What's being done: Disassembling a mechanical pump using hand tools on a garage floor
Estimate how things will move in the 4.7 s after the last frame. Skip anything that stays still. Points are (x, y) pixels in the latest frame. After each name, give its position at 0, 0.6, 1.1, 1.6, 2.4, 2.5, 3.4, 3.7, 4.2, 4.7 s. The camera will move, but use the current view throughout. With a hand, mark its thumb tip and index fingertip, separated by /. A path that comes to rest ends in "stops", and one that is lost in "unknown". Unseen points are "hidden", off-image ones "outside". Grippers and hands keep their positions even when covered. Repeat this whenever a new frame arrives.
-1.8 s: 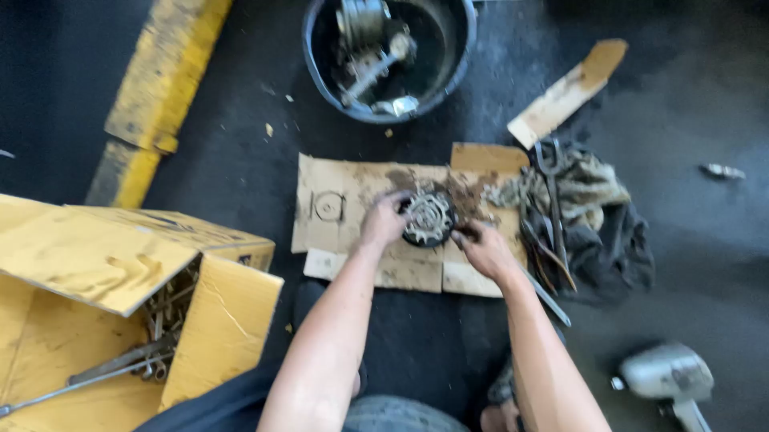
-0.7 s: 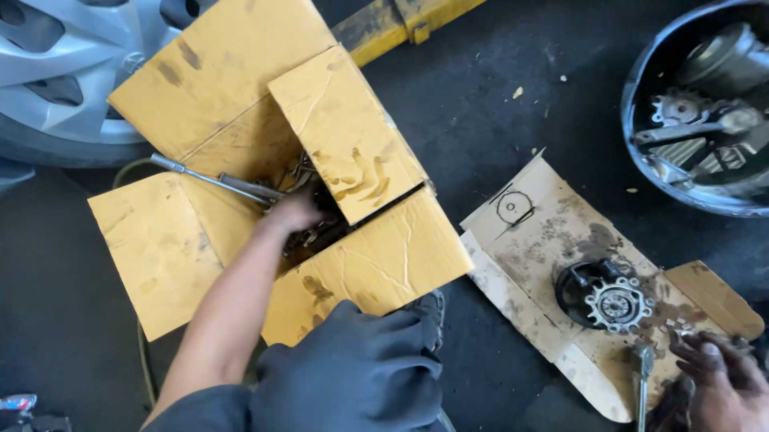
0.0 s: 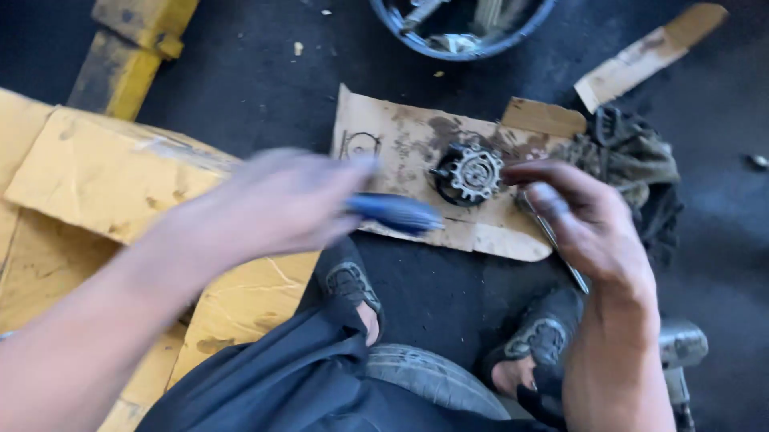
round metal pump with black pulley: (469, 175) (455, 175) (476, 163) (480, 169) (480, 165) stops
dark-handled screwdriver: (373, 209) (521, 229) (521, 225) (534, 221) (537, 215) (540, 211) (539, 214) (538, 218) (540, 223) (553, 210)
left hand: (349, 210)/(354, 177) (431, 168)/(417, 186) (463, 162)/(448, 181) (461, 139)/(445, 137) (460, 140)/(443, 148) (457, 142)/(445, 150) (456, 139)/(427, 149) (456, 142)/(444, 153) (455, 144)/(443, 151) (458, 140)/(438, 151)
right hand: (534, 193)/(512, 177) (543, 248)/(545, 256) (532, 245)/(529, 249) (550, 235)/(553, 250) (553, 244)/(552, 230) (558, 233)/(559, 226) (553, 236)/(555, 221) (550, 241)/(547, 224) (551, 246)/(549, 227) (565, 220)/(565, 206)

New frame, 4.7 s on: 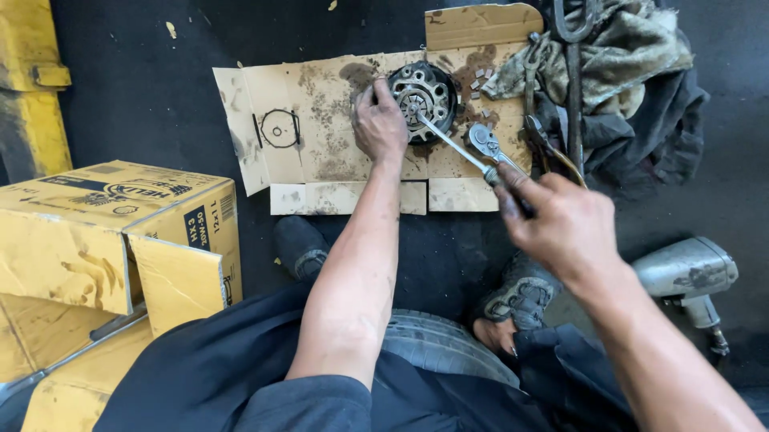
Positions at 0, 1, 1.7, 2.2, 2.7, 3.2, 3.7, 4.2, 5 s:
round metal pump with black pulley: (421, 102) (422, 108) (420, 115) (414, 109) (422, 109) (418, 107) (413, 115) (413, 120) (413, 113)
dark-handled screwdriver: (487, 170) (488, 137) (481, 156) (488, 161) (487, 164) (471, 163) (474, 155) (483, 133) (483, 160)
left hand: (379, 82)/(379, 90) (388, 78)/(391, 84) (402, 76)/(399, 83) (360, 86)/(368, 88) (396, 69)/(395, 65) (392, 67)/(390, 68) (373, 87)/(380, 79) (372, 97)/(370, 88) (368, 90)/(376, 80)
right hand: (503, 183)/(505, 161) (515, 158)/(516, 130) (502, 170)/(502, 148) (514, 175)/(518, 159) (511, 178)/(513, 163) (487, 187)/(487, 150) (490, 178)/(489, 147) (508, 144)/(508, 127) (506, 176)/(514, 164)

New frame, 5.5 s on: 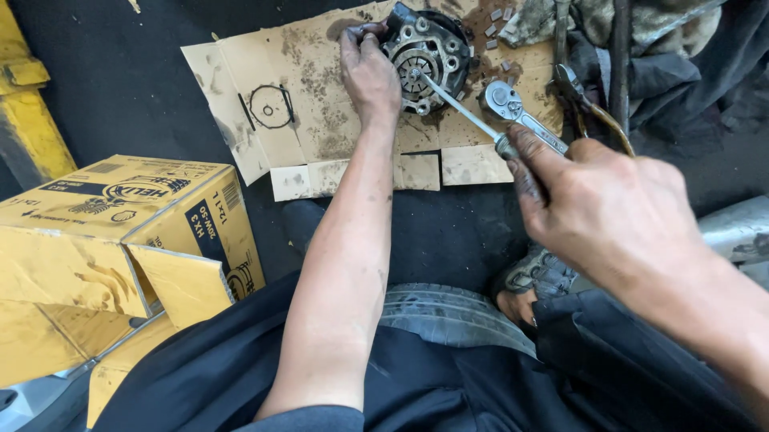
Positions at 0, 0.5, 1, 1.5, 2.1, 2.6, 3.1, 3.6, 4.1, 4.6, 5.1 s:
round metal pump with black pulley: (424, 60) (423, 61) (425, 62) (422, 58) (428, 55) (429, 49) (420, 45) (418, 49) (416, 48) (412, 58) (424, 25)
dark-handled screwdriver: (500, 140) (512, 123) (521, 115) (512, 126) (499, 140) (493, 150) (479, 154) (481, 151) (484, 132) (500, 140) (490, 140)
left hand: (366, 40)/(375, 25) (368, 39)/(372, 24) (368, 39)/(377, 29) (367, 28)/(375, 14) (372, 23)/(380, 13) (404, 26)/(338, 17) (408, 46)/(341, 20) (401, 50)/(341, 24) (407, 48)/(346, 22) (404, 55)/(338, 29) (420, 19)/(368, 3)
right hand: (524, 168)/(525, 124) (537, 140)/(544, 109) (554, 124)/(545, 91) (543, 149)/(534, 105) (523, 164)/(525, 128) (510, 175)/(514, 136) (492, 181)/(498, 136) (498, 180)/(499, 137) (504, 169)/(505, 131) (522, 166)/(514, 123) (498, 167)/(501, 136)

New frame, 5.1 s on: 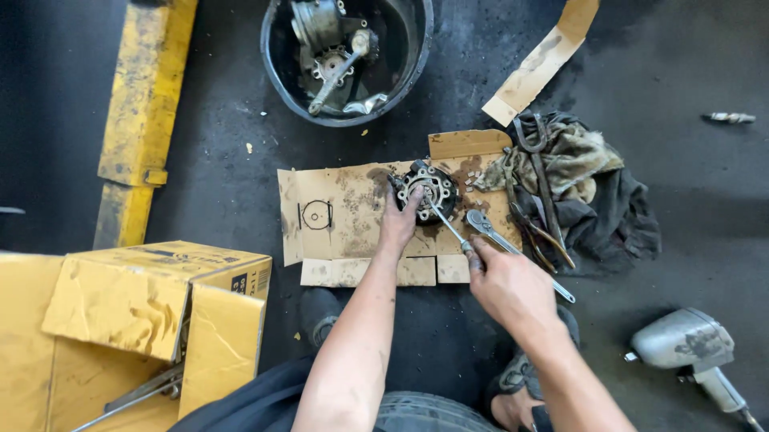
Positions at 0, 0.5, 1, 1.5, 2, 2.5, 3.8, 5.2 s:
dark-handled screwdriver: (464, 244) (461, 252) (458, 250) (472, 244) (481, 238) (487, 236) (483, 227) (523, 204)
left hand: (424, 187)/(394, 181) (422, 186)/(406, 189) (421, 188)/(397, 190) (418, 185)/(402, 187) (413, 190)/(382, 184) (425, 191)/(417, 184) (416, 201)/(394, 181) (424, 212)/(385, 182)
right hand: (469, 257)/(472, 246) (465, 268)/(467, 244) (461, 270)/(464, 245) (481, 258)/(478, 242) (494, 252)/(488, 236) (498, 251)/(496, 235) (500, 248)/(492, 227) (531, 224)/(536, 212)

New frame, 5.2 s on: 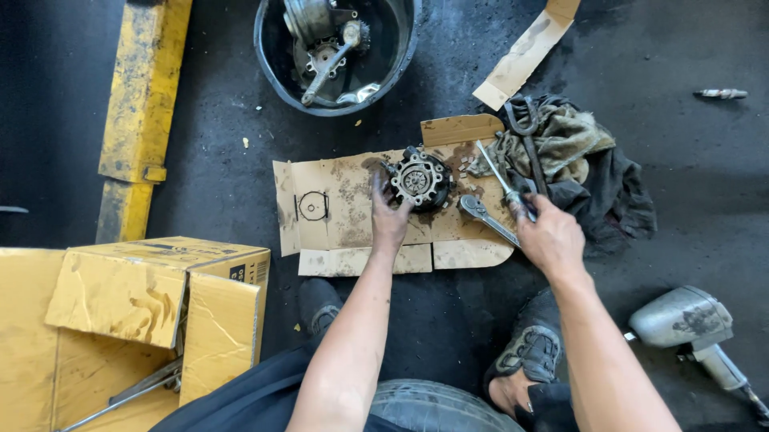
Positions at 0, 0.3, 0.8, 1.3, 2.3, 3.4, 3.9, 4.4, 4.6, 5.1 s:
round metal pump with black pulley: (419, 180) (425, 181) (435, 184) (450, 178) (449, 171) (417, 203) (423, 211) stops
dark-handled screwdriver: (509, 192) (503, 194) (490, 191) (490, 191) (490, 191) (490, 191) (490, 191) (490, 191) (490, 191) (482, 207)
silver ratchet wrench: (505, 233) (505, 233) (505, 233) (505, 233) (505, 233) (505, 233) (505, 233) (505, 233) (505, 233) (445, 232)
left hand: (413, 201)/(374, 174) (450, 202)/(409, 156) (449, 199)/(414, 151) (460, 204)/(426, 128) (462, 184)/(428, 106) (424, 207)/(413, 164) (401, 188)/(390, 211) (402, 189)/(405, 209) (405, 191)/(397, 211) (403, 193)/(394, 214)
right hand: (518, 211)/(523, 201) (503, 214)/(520, 197) (485, 191)/(466, 183) (515, 162)/(462, 156) (514, 184)/(477, 185) (426, 176)/(426, 195) (433, 181)/(436, 199) (470, 204)/(485, 219) (513, 224)/(530, 210) (519, 239)/(532, 224)

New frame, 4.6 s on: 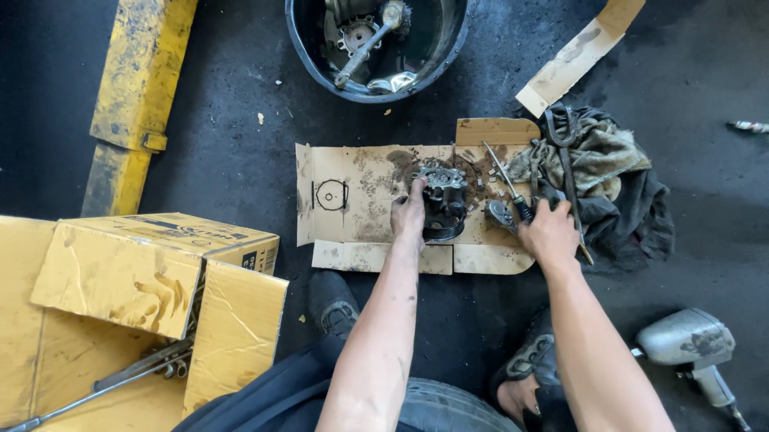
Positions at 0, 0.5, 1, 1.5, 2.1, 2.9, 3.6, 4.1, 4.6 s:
dark-handled screwdriver: (517, 197) (504, 206) (504, 211) (493, 187) (418, 210) (405, 209) (412, 203) (424, 166) (419, 177)
silver ratchet wrench: (511, 224) (513, 230) (509, 235) (411, 177) stops
left hand: (428, 180)/(409, 199) (426, 182)/(406, 201) (423, 185)/(406, 203) (417, 192)/(421, 209) (421, 195)/(416, 206) (424, 195)/(415, 197) (430, 184)/(425, 200) (434, 185)/(431, 198) (445, 184)/(437, 197)
right hand: (524, 224)/(541, 212) (526, 239)/(540, 226) (532, 237)/(538, 233) (538, 212)/(545, 182) (487, 234)/(483, 203) (476, 237)/(473, 206) (479, 242)/(484, 232) (479, 211)/(498, 207) (463, 215)/(484, 218)

